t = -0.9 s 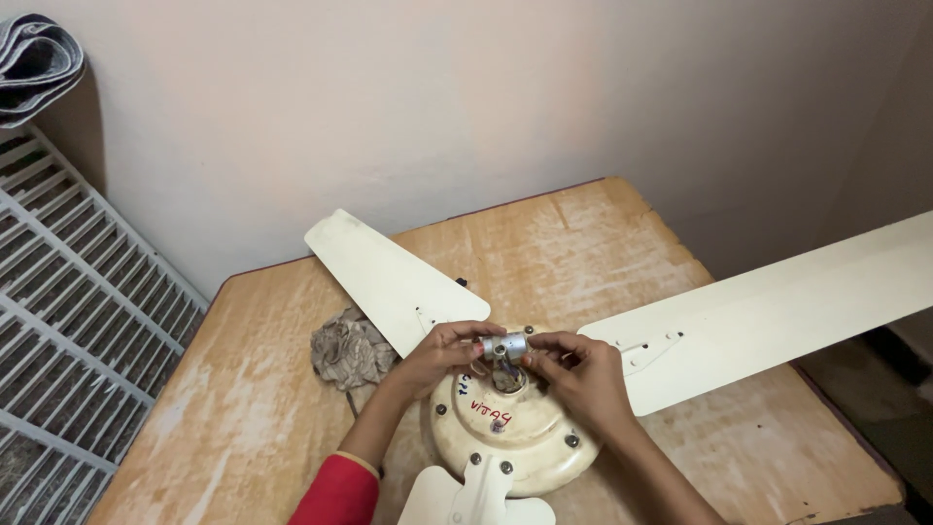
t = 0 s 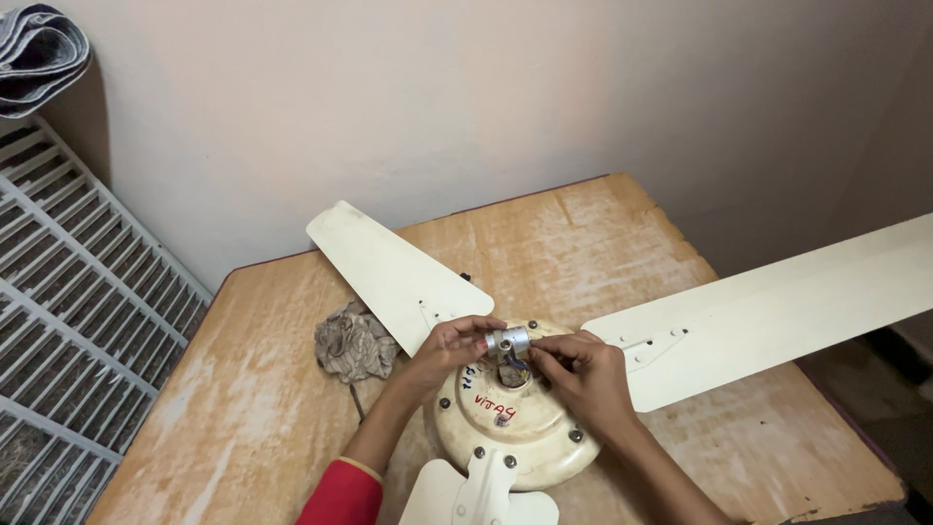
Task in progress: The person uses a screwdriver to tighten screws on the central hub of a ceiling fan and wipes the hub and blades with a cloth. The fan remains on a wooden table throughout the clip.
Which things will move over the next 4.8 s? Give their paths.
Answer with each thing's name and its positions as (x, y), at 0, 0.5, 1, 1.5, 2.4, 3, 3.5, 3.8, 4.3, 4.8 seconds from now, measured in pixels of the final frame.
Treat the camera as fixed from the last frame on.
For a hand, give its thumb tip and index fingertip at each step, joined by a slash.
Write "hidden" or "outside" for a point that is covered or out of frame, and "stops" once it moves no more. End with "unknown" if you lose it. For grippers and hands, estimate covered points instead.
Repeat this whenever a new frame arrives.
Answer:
black-handled screwdriver: (359, 408) (359, 408) (359, 408) (359, 408) (359, 408) (360, 420) (361, 428) (374, 454) (633, 304) (575, 324)
left hand: (491, 348)/(504, 327) (489, 349)/(501, 327) (492, 343)/(495, 328) (492, 343)/(496, 336) (492, 344)/(496, 336) (428, 365)/(424, 351) (375, 441)/(353, 457) (393, 476)/(382, 481) (482, 387)/(471, 358) (484, 344)/(482, 327)
right hand: (537, 356)/(535, 343) (540, 359)/(536, 342) (527, 339)/(523, 322) (523, 332)/(515, 328) (523, 344)/(512, 324) (554, 325)/(554, 299) (435, 457)/(422, 444) (427, 497)/(392, 462) (611, 297)/(608, 280) (533, 339)/(545, 329)

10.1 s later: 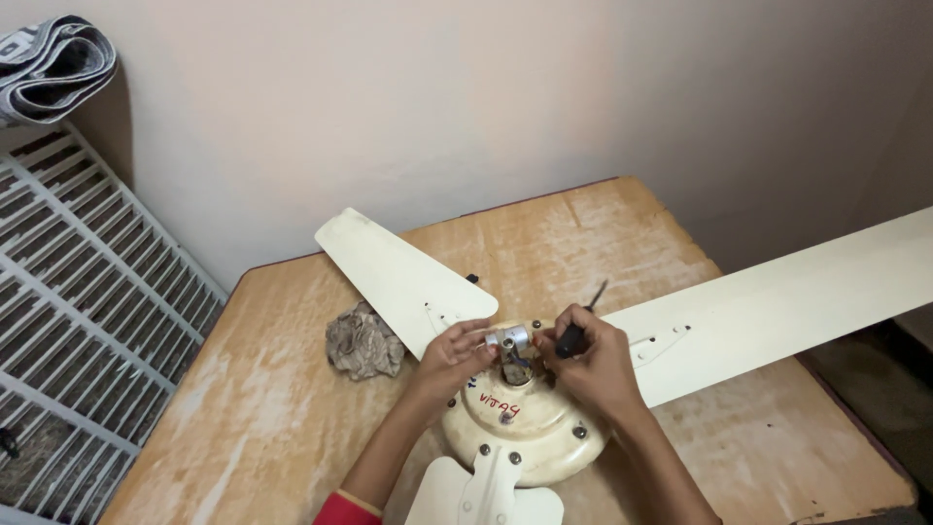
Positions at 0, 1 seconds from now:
black-handled screwdriver: (582, 322) (581, 382)
left hand: (491, 351)/(489, 324) (487, 400)/(486, 381)
right hand: (540, 341)/(562, 347) (527, 392)/(546, 402)

